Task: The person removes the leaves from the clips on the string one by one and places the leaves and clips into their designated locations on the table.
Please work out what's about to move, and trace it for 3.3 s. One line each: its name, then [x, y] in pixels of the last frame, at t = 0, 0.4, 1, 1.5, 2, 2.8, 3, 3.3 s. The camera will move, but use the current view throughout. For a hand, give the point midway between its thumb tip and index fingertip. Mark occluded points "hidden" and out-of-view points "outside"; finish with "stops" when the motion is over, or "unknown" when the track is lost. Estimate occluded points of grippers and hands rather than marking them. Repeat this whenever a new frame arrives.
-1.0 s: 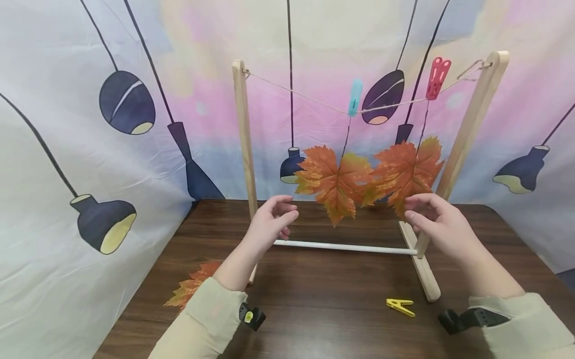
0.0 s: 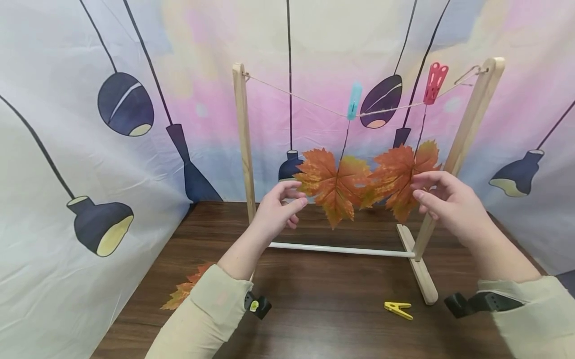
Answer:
left hand: [298, 191] [300, 185] [306, 177] [315, 167] [322, 160] [338, 148] [340, 146] [344, 144]
right hand: [408, 187] [410, 177] [410, 162] [406, 139] [405, 121] [384, 101] [381, 97] [374, 89]

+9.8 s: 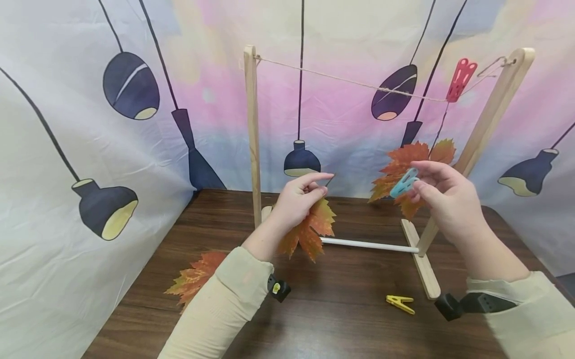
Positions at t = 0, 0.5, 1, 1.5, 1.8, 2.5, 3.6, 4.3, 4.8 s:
light blue clothespin: [403, 183] [405, 190] [408, 197] [404, 204] [402, 207] [401, 214] [401, 220] [398, 227] [397, 232]
orange maple leaf: [305, 225] [300, 230] [294, 233] [288, 237] [284, 238] [279, 239] [270, 243] [258, 252] [252, 256]
left hand: [324, 183] [319, 187] [314, 191] [309, 197] [306, 198] [300, 199] [291, 201] [284, 211] [278, 214]
right hand: [406, 173] [408, 181] [409, 189] [406, 196] [404, 199] [402, 207] [401, 214] [397, 221] [397, 224]

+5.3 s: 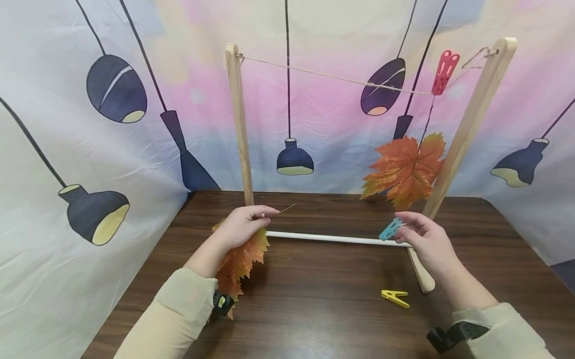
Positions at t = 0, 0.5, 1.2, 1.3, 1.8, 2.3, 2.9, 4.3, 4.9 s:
light blue clothespin: [391, 229] [391, 233] [391, 238] [392, 238] [394, 242] [393, 243] [395, 245] [394, 252] [393, 255]
orange maple leaf: [240, 257] [233, 259] [217, 267] [215, 268] [203, 271] [200, 274] [197, 280] [196, 284] [202, 286]
left hand: [267, 217] [262, 220] [244, 226] [242, 228] [231, 230] [226, 233] [221, 236] [210, 237] [213, 238]
right hand: [390, 223] [391, 227] [391, 231] [391, 232] [392, 236] [392, 236] [394, 238] [395, 245] [393, 249]

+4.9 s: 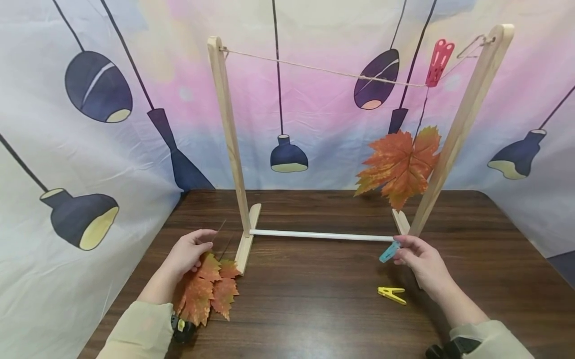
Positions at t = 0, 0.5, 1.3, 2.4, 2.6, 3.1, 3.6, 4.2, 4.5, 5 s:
light blue clothespin: [389, 252] [388, 258] [384, 263] [382, 266] [381, 267] stops
right hand: [389, 246] [389, 254] [386, 260] [385, 267] [384, 269] [387, 272] [386, 275] [385, 274] [385, 273] [386, 264]

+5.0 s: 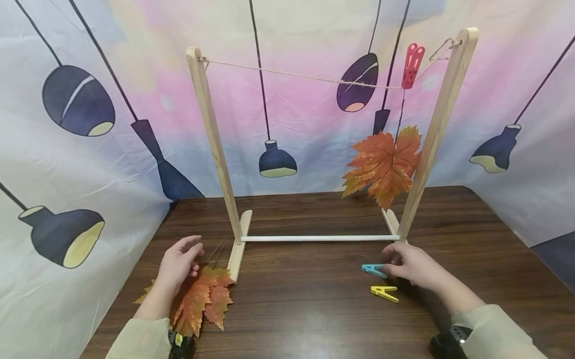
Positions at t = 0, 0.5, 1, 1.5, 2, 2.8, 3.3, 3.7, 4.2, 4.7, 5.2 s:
left hand: [192, 239] [196, 234] [201, 231] [204, 228] [210, 226] [219, 220] [226, 219] [232, 216] [241, 213] [248, 210] [254, 208]
right hand: [377, 263] [378, 258] [379, 253] [379, 250] [380, 248] [379, 245] [379, 241] [379, 236] [380, 232] [383, 229] [384, 225]

